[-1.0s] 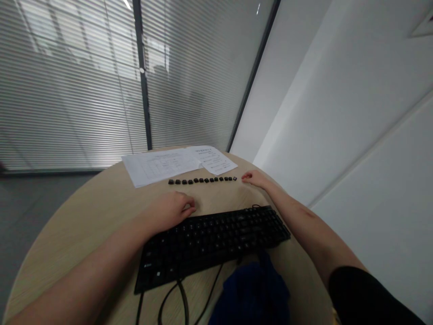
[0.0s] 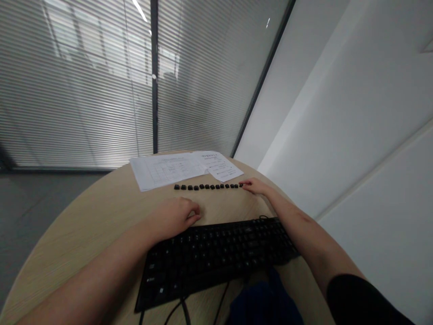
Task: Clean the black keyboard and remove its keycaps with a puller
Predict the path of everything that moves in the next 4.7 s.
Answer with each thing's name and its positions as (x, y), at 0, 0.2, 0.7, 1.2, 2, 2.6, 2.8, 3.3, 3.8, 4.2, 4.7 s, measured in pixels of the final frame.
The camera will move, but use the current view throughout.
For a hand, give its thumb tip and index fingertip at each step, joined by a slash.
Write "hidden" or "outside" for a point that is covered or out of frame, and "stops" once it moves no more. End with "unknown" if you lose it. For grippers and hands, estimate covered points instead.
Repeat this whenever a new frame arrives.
wire keycap puller: hidden hidden hidden (267, 184) (264, 209) (261, 210) (262, 209) (262, 210) (265, 212) (256, 228) hidden
black keycap: hidden hidden hidden hidden hidden hidden hidden (260, 223) (257, 225) (251, 244) (247, 238)
left hand: (198, 216)/(197, 220) (198, 216)/(197, 219) (199, 216)/(197, 218) (200, 214)/(197, 217) (203, 222)/(192, 226) (200, 226)/(191, 226) (200, 226)/(191, 225) (201, 227)/(191, 226) (228, 229)/(232, 218) (244, 253)/(244, 246) (244, 251)/(246, 240)
right hand: (244, 188)/(239, 185) (244, 189)/(239, 184) (241, 189)/(238, 186) (266, 172)/(255, 178) (264, 201)/(261, 208) (258, 205)/(258, 211) (257, 211)/(258, 217) (260, 208)/(260, 213) (263, 205)/(257, 213) (257, 220)/(252, 228) (248, 241)/(241, 239)

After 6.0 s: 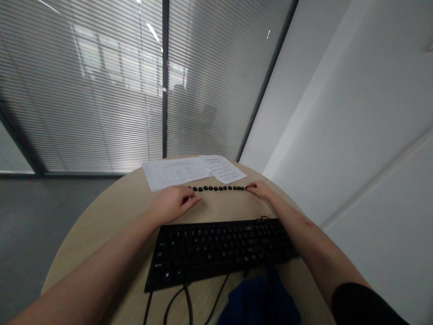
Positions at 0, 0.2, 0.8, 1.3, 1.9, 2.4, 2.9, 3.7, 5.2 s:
wire keycap puller: hidden hidden (279, 202) (271, 208) (268, 209) (267, 210) (266, 210) (278, 203) (253, 239)
black keycap: hidden hidden hidden hidden hidden hidden (262, 220) (266, 208) (239, 241)
left hand: (199, 198)/(192, 205) (198, 198)/(191, 204) (204, 214)/(195, 219) (201, 223)/(193, 225) (202, 224)/(193, 225) (203, 224)/(192, 225) (203, 225)/(192, 226) (202, 224)/(192, 225) (235, 240)/(239, 239)
right hand: (247, 190)/(246, 189) (249, 190)/(248, 188) (282, 197)/(277, 200) (269, 201)/(269, 206) (265, 203)/(265, 210) (264, 202)/(265, 209) (262, 205)/(264, 212) (278, 196)/(274, 203) (239, 248)/(235, 243)

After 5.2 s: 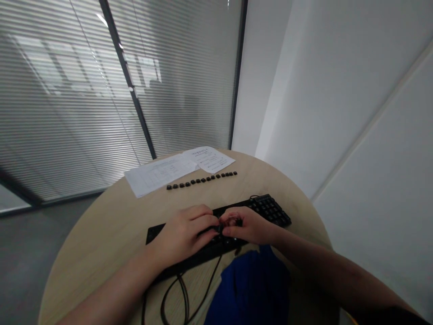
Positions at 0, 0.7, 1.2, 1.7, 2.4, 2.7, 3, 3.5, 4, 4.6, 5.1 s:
wire keycap puller: (235, 222) hidden hidden hidden (257, 185) (257, 187) (257, 188) (256, 188) (250, 197) (240, 212) (238, 214)
black keycap: (220, 227) (245, 171) (240, 171) stops
black keycap: hidden hidden hidden hidden hidden hidden hidden (252, 198) (242, 207) (225, 222) (225, 228)
left hand: (214, 228)/(219, 226) (193, 210)/(194, 213) (190, 207)/(188, 212) (190, 207)/(189, 212) (194, 214)/(190, 221) (195, 214)/(190, 222) (195, 215)/(190, 222) (195, 215)/(190, 222) (195, 215)/(190, 222) (219, 227)/(225, 220) (222, 233)/(227, 232)
right hand: (221, 234)/(219, 229) (245, 174)/(245, 172) (241, 173)/(241, 172) (247, 160)/(247, 160) (255, 180)/(255, 184) (254, 181)/(256, 187) (255, 182)/(256, 188) (252, 186)/(254, 192) unknown

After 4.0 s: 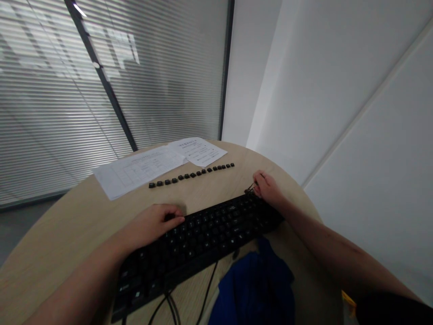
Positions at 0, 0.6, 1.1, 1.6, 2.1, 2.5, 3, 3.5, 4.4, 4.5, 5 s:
wire keycap puller: (247, 194) (238, 214) (235, 216) (250, 222) (244, 224) hidden hidden hidden (234, 167) (230, 173) (159, 219)
black keycap: (239, 206) (221, 227) (223, 233) (219, 231) (229, 242) (242, 168) (235, 164) (235, 164) (236, 167) stops
left hand: (184, 219)/(179, 226) (214, 235)/(221, 225) (218, 242)/(224, 239) (214, 237)/(219, 231) (224, 248)/(228, 245) (171, 208)/(174, 205) (143, 189)/(147, 195) (121, 182)/(127, 191) unknown

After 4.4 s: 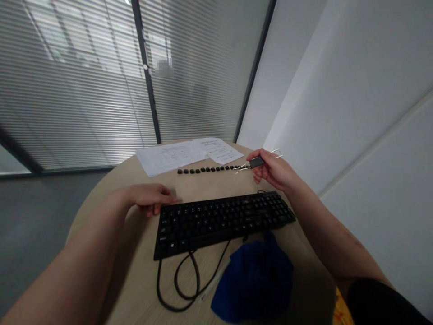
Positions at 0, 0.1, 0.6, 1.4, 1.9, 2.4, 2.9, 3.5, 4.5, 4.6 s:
wire keycap puller: (256, 162) (254, 166) (196, 190) (184, 201) (180, 206) (189, 191) (196, 182) (193, 187) (191, 191) (189, 195)
black keycap: hidden hidden hidden hidden hidden (178, 201) (180, 192) (166, 187) (165, 180) (165, 180)
right hand: (260, 147)/(248, 160) (255, 158)/(246, 164) (190, 190)/(193, 193) (175, 207)/(179, 210) (172, 214)/(175, 216) (189, 181)/(190, 188) (194, 174)/(193, 183) (188, 178)/(190, 188) (188, 181)/(190, 191) (186, 185)/(189, 194)

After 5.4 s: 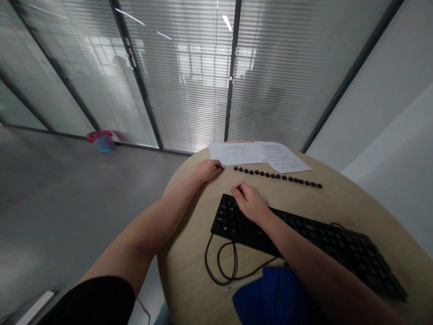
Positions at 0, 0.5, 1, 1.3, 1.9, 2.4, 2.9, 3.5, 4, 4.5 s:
wire keycap puller: (238, 188) (236, 192) (248, 180) (251, 179) (247, 182) (244, 185) stops
black keycap: hidden hidden (238, 186) (238, 184) (228, 169) (222, 168) stops
left hand: (220, 170)/(221, 169) (219, 170)/(221, 168) (231, 185)/(233, 182) (235, 187)/(237, 186) (225, 172)/(225, 171) (226, 172)/(227, 171) (227, 172)/(228, 167) (222, 171)/(223, 168) (226, 173)/(226, 174) unknown
right hand: (231, 190)/(232, 196) (227, 193)/(230, 198) (250, 171)/(247, 179) (252, 170)/(248, 179) unknown

